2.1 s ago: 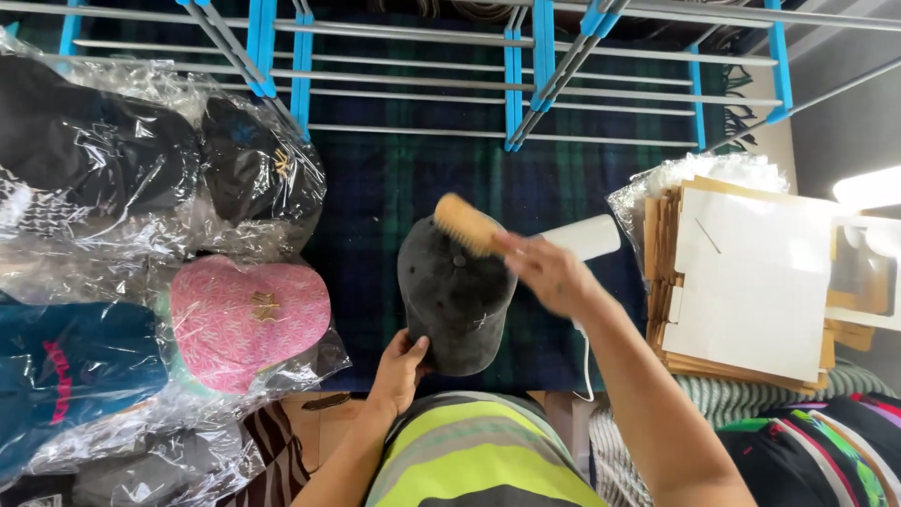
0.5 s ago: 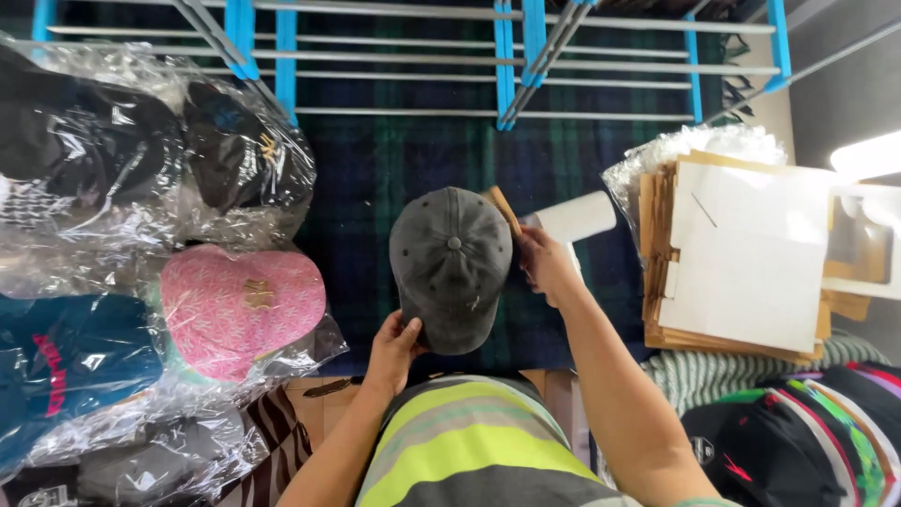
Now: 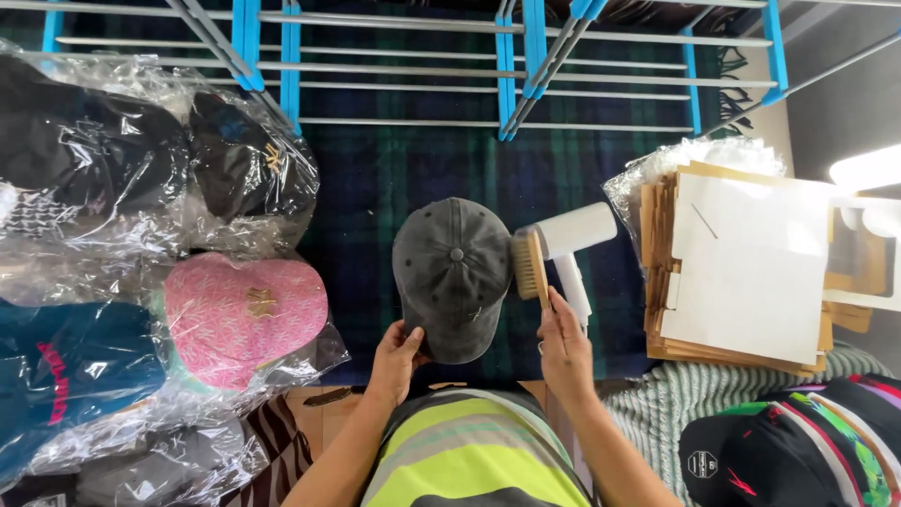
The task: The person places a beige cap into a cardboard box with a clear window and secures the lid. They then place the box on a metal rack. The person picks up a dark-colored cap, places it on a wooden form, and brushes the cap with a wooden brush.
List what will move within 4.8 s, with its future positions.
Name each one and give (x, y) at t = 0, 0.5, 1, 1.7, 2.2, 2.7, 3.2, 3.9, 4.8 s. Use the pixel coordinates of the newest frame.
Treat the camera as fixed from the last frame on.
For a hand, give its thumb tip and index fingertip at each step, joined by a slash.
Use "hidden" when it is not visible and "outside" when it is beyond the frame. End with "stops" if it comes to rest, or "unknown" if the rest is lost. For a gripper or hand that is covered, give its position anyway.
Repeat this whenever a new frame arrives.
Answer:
wooden brush: (531, 265) (527, 245) (426, 218) (484, 178) (451, 189) (415, 190) (378, 200) (397, 261) (413, 217)
left hand: (421, 328)/(421, 321) (418, 326)/(415, 320) (432, 266)/(408, 225) (461, 187)/(465, 189) (428, 212)/(426, 190) (398, 213)/(395, 199) (372, 239)/(364, 224) (393, 303)/(371, 274) (406, 263)/(401, 233)
right hand: (541, 313)/(542, 293) (546, 281)/(547, 265) (458, 296)/(464, 274) (457, 300)/(463, 278) (472, 278)/(475, 260) (473, 227)/(490, 201) (488, 231)/(493, 208) (487, 236)/(494, 210) (496, 237)/(499, 211)

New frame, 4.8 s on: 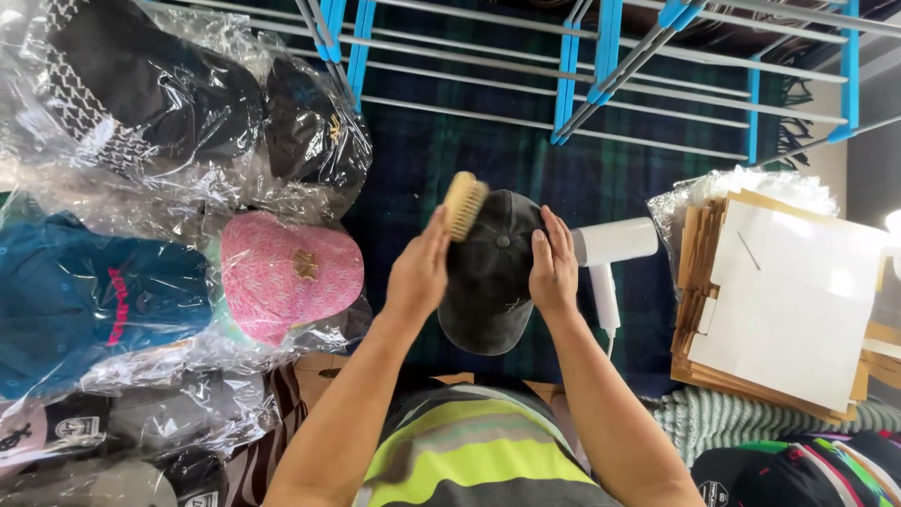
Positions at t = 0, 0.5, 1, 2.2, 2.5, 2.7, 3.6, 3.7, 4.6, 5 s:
wooden brush: (462, 206) (432, 267) (456, 200) (417, 273) (440, 227) (408, 233) (479, 180) (505, 192) (561, 285) (524, 291)
left hand: (448, 250)/(449, 220) (425, 305)/(413, 273) (435, 237)/(436, 211) (405, 284)/(405, 266) (421, 266)/(421, 236) (410, 268)/(395, 248) (443, 325)/(448, 322) (443, 325)/(446, 323) (443, 318)/(445, 318) (442, 317)/(444, 318)
right hand: (539, 237)/(544, 212) (538, 236)/(543, 213) (541, 237)/(542, 214) (544, 238)/(551, 218) (544, 241)/(551, 221) (503, 284)/(525, 251) (515, 189)/(517, 204) (533, 198)/(534, 215) (566, 331)/(551, 333) (539, 334)/(544, 324)

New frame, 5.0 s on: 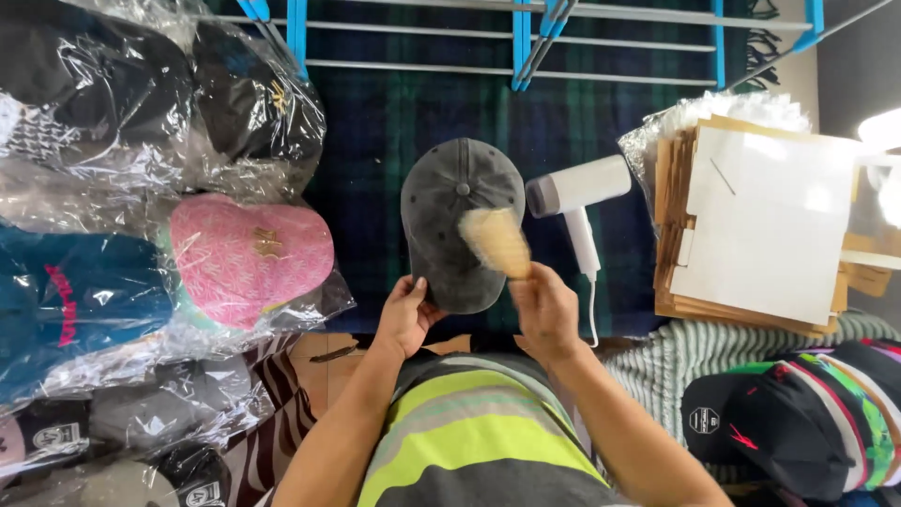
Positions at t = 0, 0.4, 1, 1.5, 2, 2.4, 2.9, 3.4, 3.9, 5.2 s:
wooden brush: (497, 241) (425, 326) (509, 294) (459, 309) (478, 286) (456, 251) (539, 243) (502, 202) (528, 227) (430, 262)
left hand: (422, 282)/(425, 282) (391, 284)/(418, 293) (418, 287)/(421, 289) (414, 288)/(418, 291) (416, 288)/(422, 292) (416, 288)/(421, 291) (417, 286)/(423, 290) (416, 287)/(420, 292) (416, 289)/(421, 292) (425, 296)/(428, 298)
right hand: (516, 283)/(521, 272) (461, 336)/(471, 329) (529, 323)/(536, 311) (497, 318)/(505, 308) (514, 299)/(526, 290) (498, 279)/(506, 269) (541, 282)/(534, 286) (528, 250)/(527, 252) (538, 265)/(519, 281) (463, 300)/(472, 287)

